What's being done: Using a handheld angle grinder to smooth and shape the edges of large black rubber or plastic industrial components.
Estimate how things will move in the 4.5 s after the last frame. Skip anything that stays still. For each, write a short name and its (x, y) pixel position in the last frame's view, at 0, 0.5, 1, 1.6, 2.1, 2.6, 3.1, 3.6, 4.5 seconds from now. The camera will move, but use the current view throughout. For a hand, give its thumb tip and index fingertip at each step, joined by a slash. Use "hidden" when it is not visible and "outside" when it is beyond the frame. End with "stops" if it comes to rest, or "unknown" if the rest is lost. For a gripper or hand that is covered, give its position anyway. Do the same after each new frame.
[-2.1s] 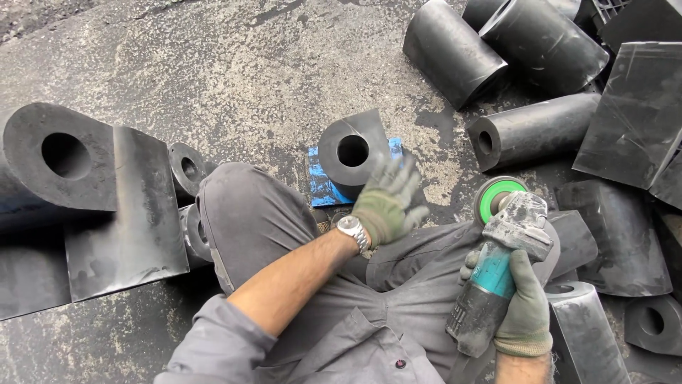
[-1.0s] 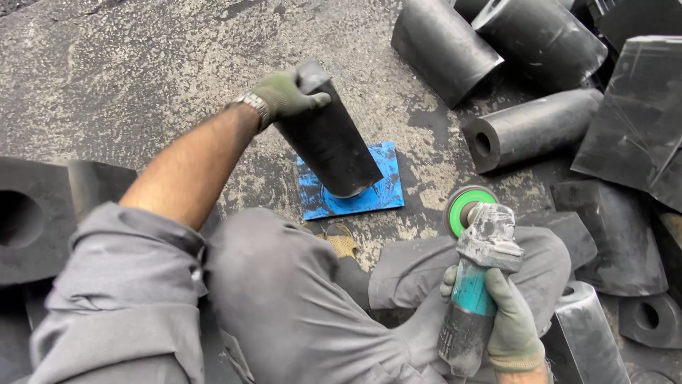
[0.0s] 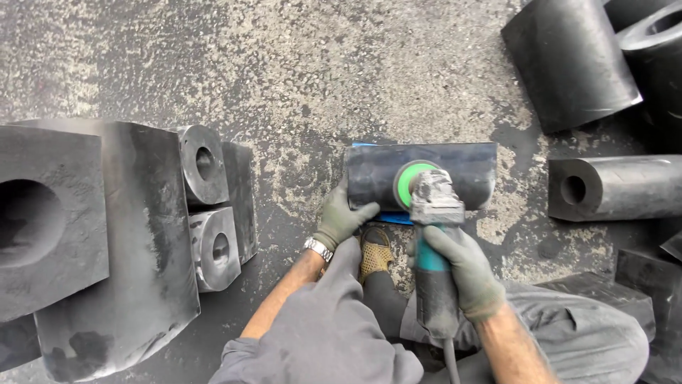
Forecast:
teal angle grinder with green disc: (434, 243) (358, 213) (365, 212) (396, 211) (476, 211) (492, 214) (591, 284) (585, 328) (572, 324)
black D-shaped rubber block with bore: (420, 177) (416, 182) (416, 181) (418, 180) (412, 183) (408, 184) (417, 183) (390, 185) (398, 214)
left hand: (375, 201)/(360, 181) (356, 201)/(357, 192) (362, 209)/(355, 193) (374, 220)/(350, 193) (374, 220)/(346, 195) (371, 222)/(340, 187) (377, 199)/(355, 186) (359, 178)/(345, 179) (386, 203)/(370, 182)
right hand: (431, 230)/(418, 229) (345, 203)/(346, 201) (353, 199)/(352, 200) (390, 195)/(385, 199) (477, 191)/(461, 195) (498, 192)/(477, 195) (622, 273)/(577, 257) (623, 325)/(573, 296) (598, 315)/(552, 301)

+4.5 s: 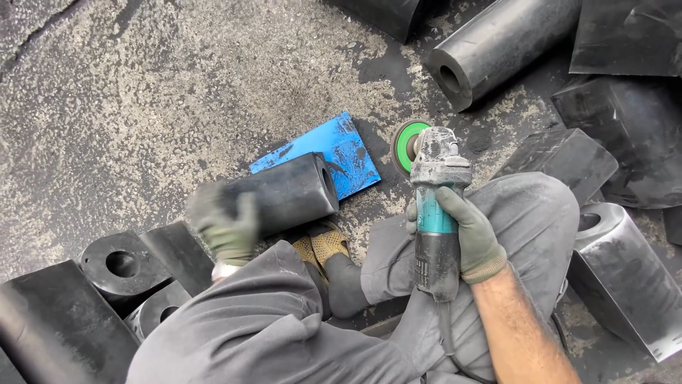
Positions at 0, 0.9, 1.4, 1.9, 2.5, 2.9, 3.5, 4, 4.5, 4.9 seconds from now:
teal angle grinder with green disc: (437, 208) (444, 196) (436, 195) (433, 193) (446, 192) (447, 196) (438, 203) (410, 240) (338, 278) (335, 268)
black D-shaped rubber block with bore: (272, 198) (216, 198) (162, 223) (159, 213) (304, 149) (301, 147) (296, 150) stops
left hand: (253, 196)/(228, 188) (278, 200)/(251, 196) (188, 203)/(149, 230) (171, 200)/(129, 214) (308, 194)/(302, 167) (299, 202)/(304, 167) (306, 197)/(295, 175) (140, 239)/(85, 184) (326, 299)/(337, 269) (317, 286)/(336, 258)
right hand: (446, 187)/(417, 197) (457, 175)/(427, 174) (447, 173)/(420, 174) (447, 171)/(414, 177) (469, 175)/(429, 176) (471, 182)/(429, 176) (460, 194)/(421, 185) (416, 241)/(392, 222) (328, 265)/(321, 254) (322, 261)/(318, 255)

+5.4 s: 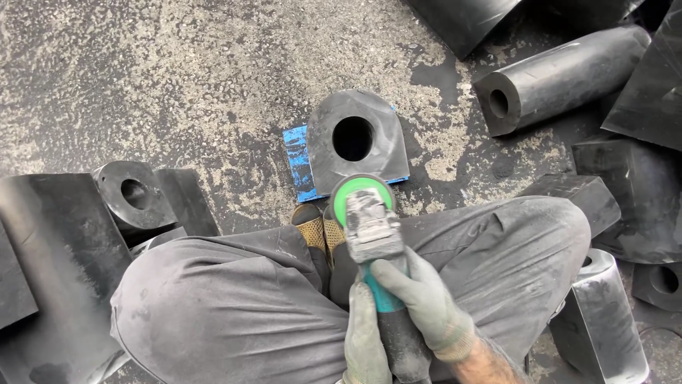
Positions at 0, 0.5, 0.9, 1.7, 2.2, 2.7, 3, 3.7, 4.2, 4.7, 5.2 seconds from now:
teal angle grinder with green disc: (382, 272) (402, 276) (396, 275) (455, 275) (421, 272) (427, 266) (446, 264) (412, 259) (431, 259) (416, 254) (422, 255)
left hand: (371, 291)/(381, 270) (378, 290)/(393, 272) (388, 289)/(405, 274) (435, 283)/(441, 270) (405, 286)/(413, 270) (415, 281)/(418, 266) (428, 277)/(427, 263) (400, 276)/(413, 259) (417, 273)/(426, 259) (401, 272)/(413, 252) (401, 269)/(412, 251)
right hand: (381, 263)/(369, 255) (397, 264)/(383, 253) (393, 268)/(380, 256) (467, 261)/(438, 264) (416, 257)/(401, 259) (423, 250)/(406, 251) (440, 251)/(420, 254) (415, 247)/(402, 247) (434, 245)/(419, 249) (419, 244)/(407, 239) (427, 245)/(412, 245)

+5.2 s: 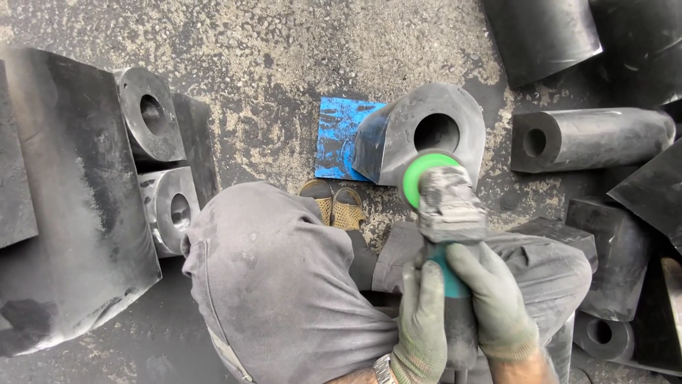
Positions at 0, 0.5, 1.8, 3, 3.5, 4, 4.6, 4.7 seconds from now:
teal angle grinder with green disc: (449, 258) (451, 257) (500, 273) (482, 259) (477, 272) (490, 285) (516, 326) (515, 332)
left hand: (429, 267)/(431, 249) (428, 266)/(430, 246) (495, 298)/(467, 268) (476, 283)/(453, 258) (467, 292)/(439, 268) (473, 302)/(451, 278) (418, 130)/(382, 80) (404, 127)/(386, 80)
right hand: (461, 249)/(439, 245) (460, 249)/(440, 240) (532, 267)/(491, 254) (494, 251)/(460, 251) (488, 267)/(456, 263) (510, 281)/(477, 266) (553, 328)/(507, 296) (546, 328)/(505, 297)

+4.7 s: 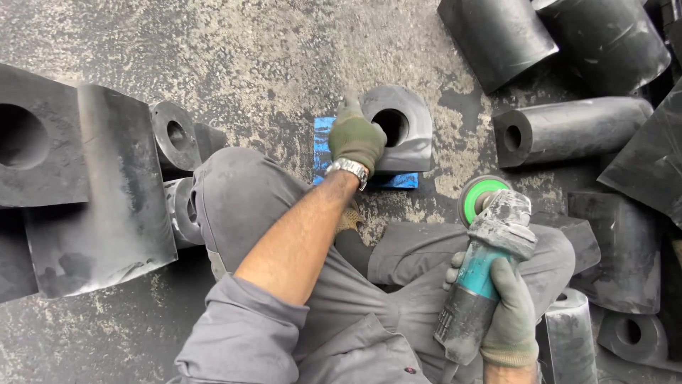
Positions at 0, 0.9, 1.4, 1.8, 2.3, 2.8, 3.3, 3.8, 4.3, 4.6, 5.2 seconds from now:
teal angle grinder with green disc: (482, 267) (441, 259) (438, 258) (414, 272) (418, 267) (423, 250) (419, 246) (420, 245) (435, 263) (398, 238) (423, 265)
black D-shaped rubber block with bore: (392, 131) (394, 160) (398, 162) stops
left hand: (369, 121)/(348, 90) (407, 101)/(385, 111) (408, 100)/(383, 107) (409, 100)/(385, 111) (409, 99)/(385, 111) (404, 96)/(385, 108) (395, 92)/(389, 103) (390, 88)/(386, 101) (387, 85)/(384, 97) stops
right hand: (502, 254)/(472, 241) (447, 246)/(427, 248) (439, 249)/(421, 250) (418, 264)/(408, 256) (420, 256)/(408, 251) (425, 241)/(410, 242) (422, 233)/(409, 232) (424, 231)/(408, 231) (442, 250)/(422, 249) (397, 229)/(385, 232) (424, 257)/(410, 264)

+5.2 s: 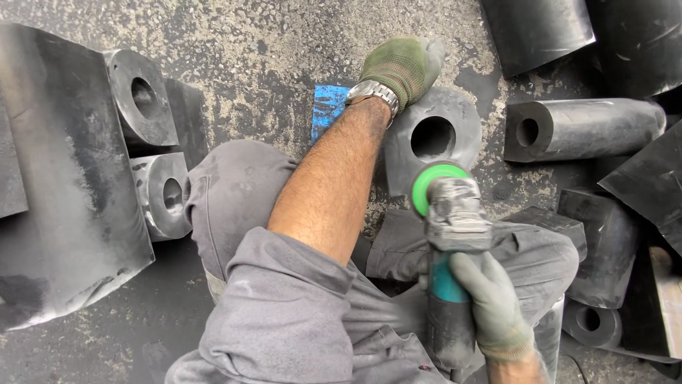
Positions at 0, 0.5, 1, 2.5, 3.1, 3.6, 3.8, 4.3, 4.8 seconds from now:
teal angle grinder with green disc: (451, 265) (460, 269) (467, 264) (480, 260) (438, 244) (438, 240) (438, 245) (442, 261) (453, 269)
black D-shaped rubber block with bore: (429, 140) (430, 141) (426, 142) (421, 138) (423, 136) (420, 142) stops
left hand: (439, 40)/(427, 54) (441, 40)/(428, 57) (438, 42)/(424, 59) (429, 130)/(458, 81) (453, 72)/(463, 66) (452, 77)/(455, 85) (452, 76)/(452, 90) (456, 74)/(458, 85) (454, 74)/(454, 78)
right hand: (455, 257)/(432, 260) (460, 262)/(440, 253) (469, 258)/(448, 246) (486, 265)/(460, 244) (440, 250)/(424, 232) (439, 246)/(424, 230) (439, 249)/(420, 237) (448, 262)/(431, 250) (463, 266)/(438, 254)

